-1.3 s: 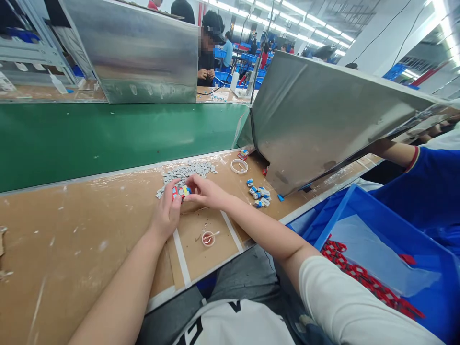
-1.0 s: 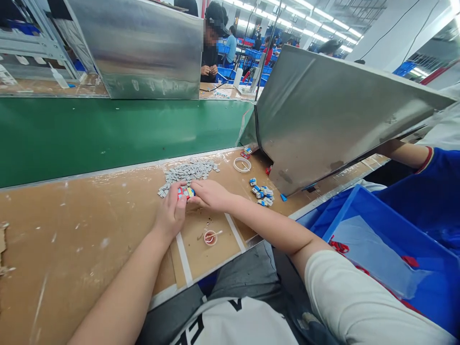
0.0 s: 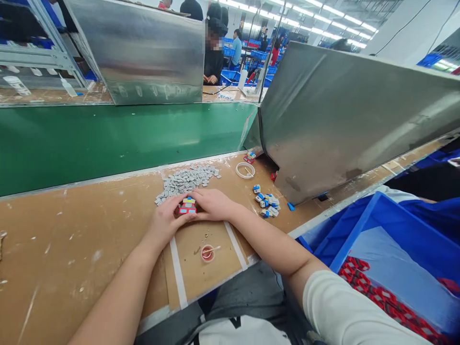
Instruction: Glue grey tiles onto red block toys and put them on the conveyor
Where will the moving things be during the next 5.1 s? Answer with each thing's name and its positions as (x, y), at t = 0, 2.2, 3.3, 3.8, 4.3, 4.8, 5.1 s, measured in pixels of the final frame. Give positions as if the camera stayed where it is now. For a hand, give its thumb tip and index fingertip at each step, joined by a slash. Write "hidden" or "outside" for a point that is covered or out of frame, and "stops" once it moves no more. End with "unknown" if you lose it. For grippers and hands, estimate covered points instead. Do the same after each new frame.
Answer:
red block toy with blue and cream top: (188, 206) (192, 225) (196, 228) (188, 210) (189, 212) (192, 233) (192, 239)
left hand: (194, 211)/(189, 195) (194, 235)/(180, 237) (202, 234)/(186, 236) (184, 197)/(181, 225) (192, 217)/(184, 210) (204, 246)/(190, 231) (202, 251)/(189, 234)
right hand: (186, 221)/(187, 202) (182, 238)/(203, 222) (188, 243)/(208, 222) (191, 212)/(194, 209) (190, 230)/(182, 203) (192, 254)/(186, 223) (190, 258)/(182, 231)

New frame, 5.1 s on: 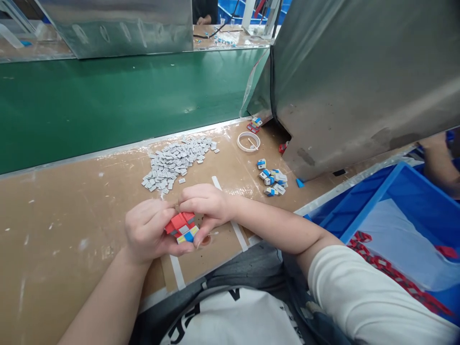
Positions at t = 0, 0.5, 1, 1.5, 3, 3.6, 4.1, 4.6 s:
red block toy with blue and cream top: (183, 227) (184, 228) (184, 228) (184, 228) (185, 225) (175, 195) (152, 96) (151, 95)
left hand: (192, 247)/(178, 223) (194, 247)/(177, 225) (194, 247)/(180, 225) (195, 246)/(179, 224) (195, 244)/(182, 217) (184, 213)/(172, 186) (168, 184)/(173, 185) (184, 191)/(182, 201)
right hand: (183, 246)/(173, 217) (185, 248)/(176, 217) (185, 249)/(176, 218) (186, 249)/(176, 218) (187, 246)/(175, 214) (180, 214)/(170, 184) (145, 102)/(152, 100) (143, 87)/(150, 94)

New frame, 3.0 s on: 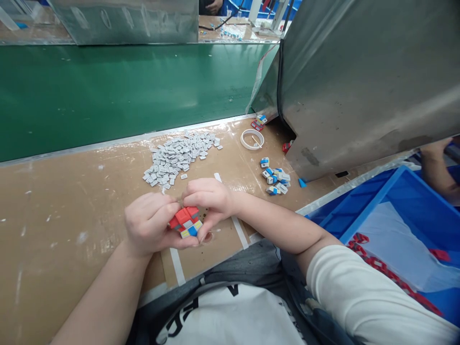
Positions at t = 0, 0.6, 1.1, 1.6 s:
red block toy with blue and cream top: (187, 221) (178, 191) (154, 88) (153, 87)
left hand: (199, 241)/(184, 213) (187, 209)/(174, 182) (170, 179)/(176, 180) (186, 187)/(184, 197)
right hand: (189, 243)/(177, 210) (182, 210)/(173, 179) (147, 93)/(154, 91) (145, 78)/(152, 86)

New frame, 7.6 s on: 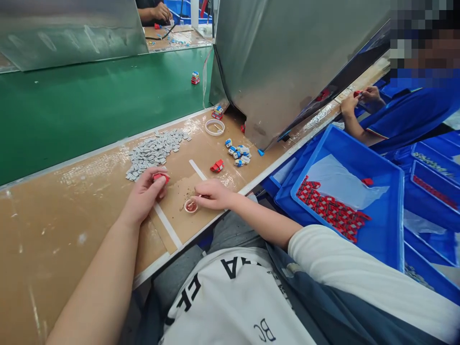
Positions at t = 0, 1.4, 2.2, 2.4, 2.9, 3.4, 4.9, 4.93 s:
red block toy: (160, 177) (169, 185) (169, 185) (169, 186) (166, 182) (165, 182) (148, 179) (148, 180)
thin glue applicator stick: (192, 201) (191, 179) (177, 179) (177, 179) (193, 195) (194, 203) stops
left hand: (168, 179)/(165, 174) (183, 191)/(174, 179) (183, 191)/(172, 181) (183, 191)/(172, 181) (182, 189)/(172, 180) (178, 186)/(170, 178) (159, 180)/(148, 173) (159, 181)/(148, 174)
right hand: (190, 199)/(205, 199) (194, 172)/(207, 181) (176, 173)/(191, 180) (175, 173)/(191, 180) (189, 186)/(206, 190) (171, 160)/(175, 164) (151, 174)/(152, 175) (152, 174)/(153, 176)

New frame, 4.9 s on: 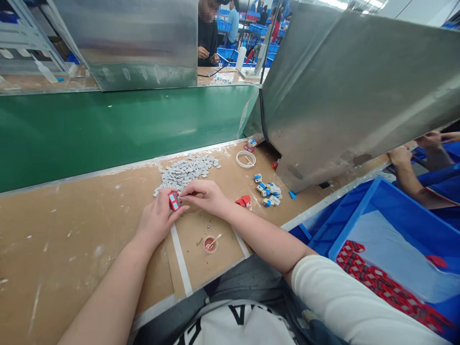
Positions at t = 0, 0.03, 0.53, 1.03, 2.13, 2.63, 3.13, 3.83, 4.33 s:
red block toy: (174, 200) (174, 201) (176, 202) (171, 201) (171, 200) (168, 205) (169, 217) (169, 204) (170, 202)
small grey tile: (180, 197) (180, 198) (180, 200) hidden hidden hidden hidden (170, 202) (170, 200)
left hand: (184, 204)/(175, 194) (184, 204)/(175, 194) (184, 205)/(178, 194) (172, 204)/(173, 196) unknown
right hand: (180, 198)/(180, 199) (180, 198)/(180, 199) (182, 200)/(182, 203) (175, 205)/(181, 209) (176, 206)/(182, 210) (174, 209)/(181, 214) (175, 220)/(177, 222) (179, 206)/(179, 212) (179, 206)/(178, 202)

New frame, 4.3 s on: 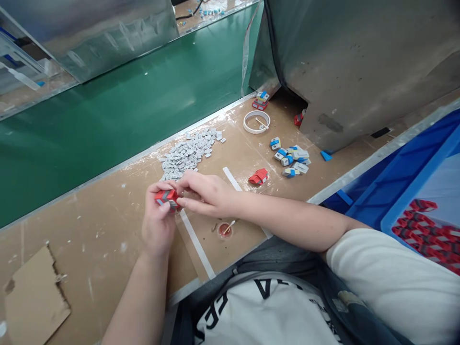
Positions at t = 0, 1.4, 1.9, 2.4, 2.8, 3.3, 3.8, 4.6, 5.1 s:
red block toy: (167, 198) (172, 213) (171, 197) (170, 196) (184, 194) (194, 198) (199, 201) stops
thin glue applicator stick: (229, 227) (229, 227) (229, 227) (229, 227) (227, 225) (225, 223) (210, 196) (205, 197) (224, 226)
small grey tile: (166, 196) (174, 211) (171, 197) (170, 196) hidden hidden hidden hidden hidden
left hand: (171, 200)/(167, 192) (183, 211)/(175, 204) (179, 203)/(172, 191) (183, 204)/(171, 188) (200, 200)/(191, 184) (213, 213)/(203, 185) (216, 212)/(207, 191) (214, 211)/(207, 192) (219, 213)/(208, 191)
right hand: (176, 203)/(177, 196) (182, 211)/(187, 217) (181, 203)/(186, 207) (180, 201)/(190, 204) (224, 225)/(239, 226) (224, 220)/(246, 223) (211, 187)/(233, 195) (203, 200)/(217, 205) (218, 216)/(240, 219)

